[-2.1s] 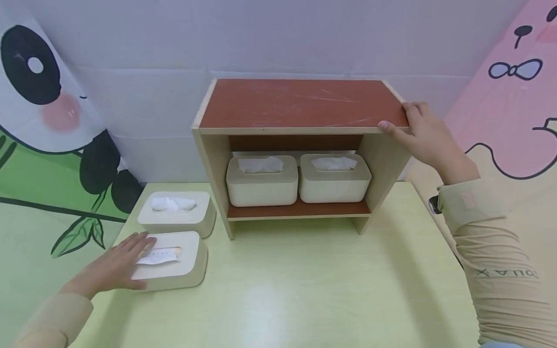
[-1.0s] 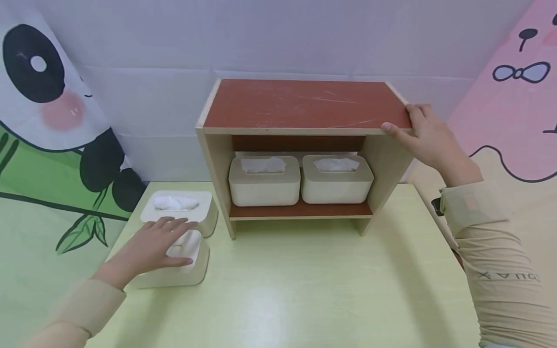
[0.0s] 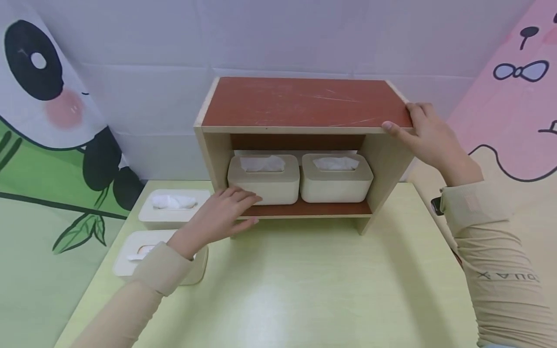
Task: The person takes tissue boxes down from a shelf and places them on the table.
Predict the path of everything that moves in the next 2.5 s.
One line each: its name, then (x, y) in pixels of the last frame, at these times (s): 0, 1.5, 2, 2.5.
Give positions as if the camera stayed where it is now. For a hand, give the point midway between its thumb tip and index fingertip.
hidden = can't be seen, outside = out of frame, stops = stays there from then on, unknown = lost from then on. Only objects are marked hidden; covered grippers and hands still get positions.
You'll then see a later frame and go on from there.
left hand: (251, 209) (266, 170) stops

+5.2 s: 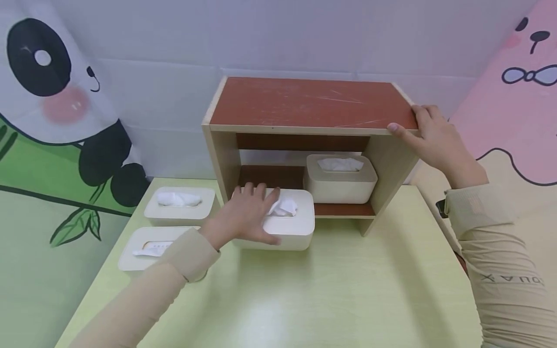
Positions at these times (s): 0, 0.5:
cream tissue box: (273, 218) (271, 238)
left hand: (271, 216) (268, 236)

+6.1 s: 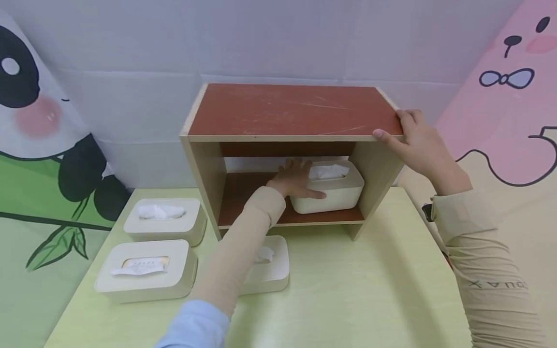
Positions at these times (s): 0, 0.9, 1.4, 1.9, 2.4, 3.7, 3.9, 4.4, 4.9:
cream tissue box: (326, 186) (331, 193) (332, 195) (336, 201) (338, 211) (361, 250) (361, 255) (352, 263) (349, 264)
left hand: (310, 178) (319, 187) (319, 189) (322, 196) (323, 209) (344, 248) (344, 254) (339, 262) (336, 263)

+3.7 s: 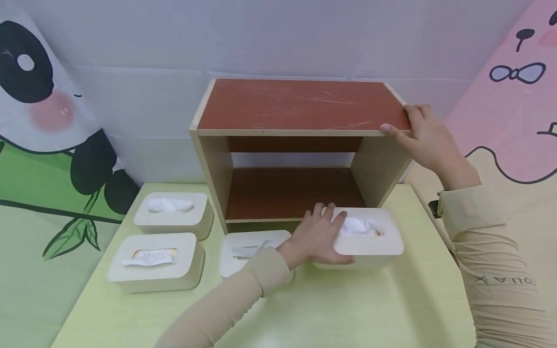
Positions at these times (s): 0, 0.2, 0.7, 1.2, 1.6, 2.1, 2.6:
cream tissue box: (357, 237) (356, 242) (348, 250) (346, 252) stops
left hand: (340, 235) (340, 241) (336, 249) (333, 250) stops

